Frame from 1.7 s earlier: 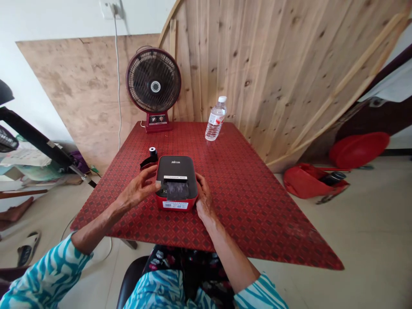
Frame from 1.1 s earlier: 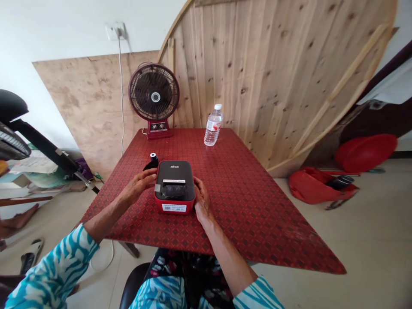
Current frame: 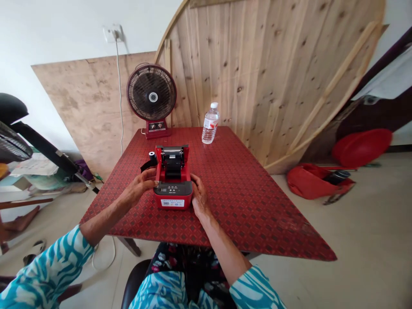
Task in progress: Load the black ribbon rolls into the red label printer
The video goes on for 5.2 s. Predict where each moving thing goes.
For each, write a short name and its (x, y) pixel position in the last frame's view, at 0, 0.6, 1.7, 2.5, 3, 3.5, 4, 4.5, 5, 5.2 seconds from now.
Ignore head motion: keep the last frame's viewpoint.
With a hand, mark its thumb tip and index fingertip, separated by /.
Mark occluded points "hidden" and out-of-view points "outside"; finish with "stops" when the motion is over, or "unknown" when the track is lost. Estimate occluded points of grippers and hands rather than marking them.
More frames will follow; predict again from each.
black ribbon roll with white core: (152, 158) (152, 158) (152, 158) (146, 154) (173, 171) (170, 173) (173, 178) stops
black ribbon roll with white core: (173, 174) hidden (138, 159) stops
left hand: (158, 183)/(160, 171) (174, 177)/(178, 173) (142, 161)/(140, 156) (145, 153)/(144, 148) (175, 174)/(178, 168) (174, 177)/(177, 175) (170, 182)/(173, 182) (175, 200)/(179, 198) (175, 205)/(182, 199) (175, 206)/(180, 198)
right hand: (191, 181)/(187, 174) (190, 180)/(186, 173) (191, 180)/(188, 174) (191, 180)/(187, 173) (191, 179)/(186, 173) (190, 180)/(186, 171) (191, 180)/(186, 173) (192, 178)/(188, 171) (192, 159)/(185, 164) (189, 171)/(187, 167)

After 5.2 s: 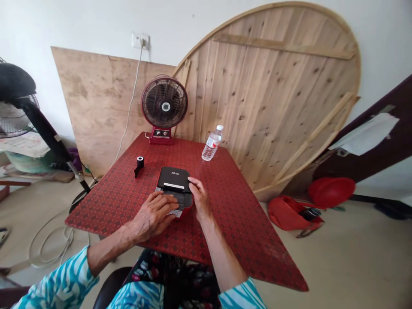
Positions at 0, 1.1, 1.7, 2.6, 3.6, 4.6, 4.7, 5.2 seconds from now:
black ribbon roll with white core: (173, 187) (173, 187) (173, 187) (173, 187) (170, 186) (145, 180) (138, 188) (138, 196)
left hand: (174, 214)/(180, 208) (159, 188)/(161, 176) (159, 191)/(161, 176) (160, 187)/(162, 176) (171, 185)/(174, 185) (147, 184)/(148, 175) (141, 188)/(143, 178) (138, 194)/(143, 186)

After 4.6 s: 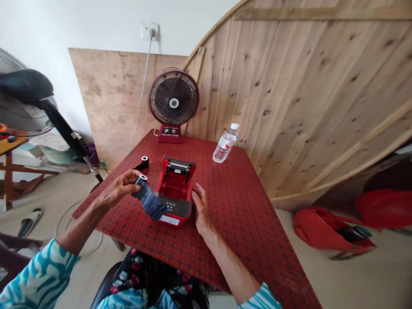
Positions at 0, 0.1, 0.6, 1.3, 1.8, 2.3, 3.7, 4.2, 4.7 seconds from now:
red label printer with black lid: (175, 195) (176, 195) (178, 193) (176, 194) (180, 194) (184, 196) (180, 196) stops
black ribbon roll with white core: (141, 183) (135, 190) (136, 197) (144, 190) (154, 193) (157, 186) (166, 162) stops
black ribbon roll with white core: (144, 162) (144, 162) (144, 162) (144, 162) (144, 162) (144, 162) (144, 162) (145, 161) (178, 182)
left hand: (142, 188)/(145, 177) (137, 191)/(142, 180) (137, 196)/(144, 187) (145, 190)/(146, 183) (157, 194)/(160, 188) (159, 186)/(160, 181) (163, 163)/(163, 154) (149, 162)/(146, 156) (176, 185)/(182, 174)
right hand: (191, 193)/(193, 184) (187, 190)/(192, 180) (184, 187)/(188, 178) (188, 188)/(191, 176) (196, 188)/(192, 183) (201, 192)/(196, 185) (202, 189)/(197, 183) stops

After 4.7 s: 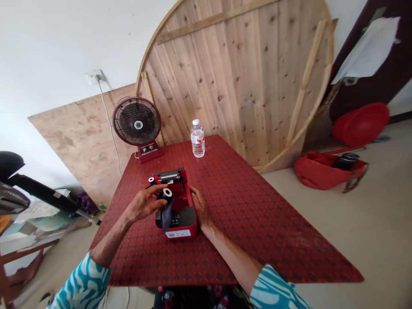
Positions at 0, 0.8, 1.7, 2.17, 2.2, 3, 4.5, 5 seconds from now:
black ribbon roll with white core: (166, 197) (174, 204) stops
left hand: (165, 201)/(167, 188) (175, 200)/(177, 197) (176, 226)/(181, 224) (174, 230)/(182, 225) (174, 230)/(182, 225) (162, 222)/(164, 206) (160, 213)/(160, 195) (174, 202)/(181, 201)
right hand: (192, 192)/(187, 186) (192, 193)/(186, 186) (192, 193)/(187, 187) (188, 169)/(180, 172) (188, 170)/(180, 175) (190, 196)/(185, 187) stops

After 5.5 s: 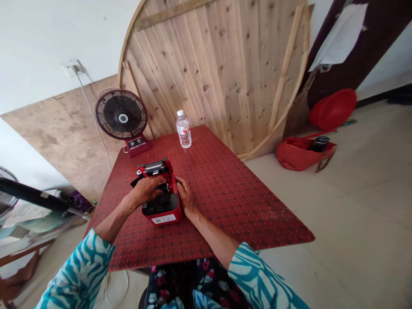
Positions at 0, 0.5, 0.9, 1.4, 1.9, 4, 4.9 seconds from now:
black ribbon roll with white core: (140, 175) (140, 175) (140, 175) (140, 174) (151, 191) (159, 196) (159, 196)
black ribbon roll with white core: (162, 188) (117, 193) (127, 195) stops
left hand: (162, 192)/(169, 185) (119, 191)/(115, 186) (128, 186)/(126, 181) (143, 176)/(143, 174) (150, 199)/(153, 188) (160, 217)/(163, 215) (144, 205)/(152, 197)

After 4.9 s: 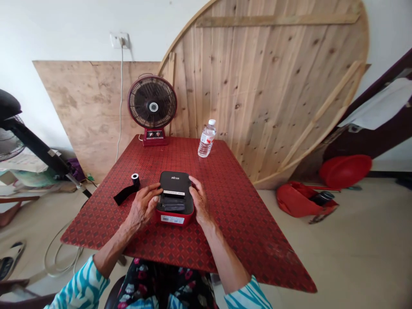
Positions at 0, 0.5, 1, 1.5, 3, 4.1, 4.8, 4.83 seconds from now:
black ribbon roll with white core: (175, 193) (175, 193) (175, 193) (175, 193) (151, 174) stops
black ribbon roll with white core: (135, 180) (135, 180) (135, 180) (135, 180) (135, 180) (174, 188) (174, 196) (175, 196)
left hand: (156, 197)/(163, 191) (159, 197)/(162, 181) (159, 198)/(162, 181) (163, 191)/(167, 181) (151, 171)/(152, 165) (174, 193)/(180, 185) (171, 201)/(174, 191) (170, 206)/(173, 193)

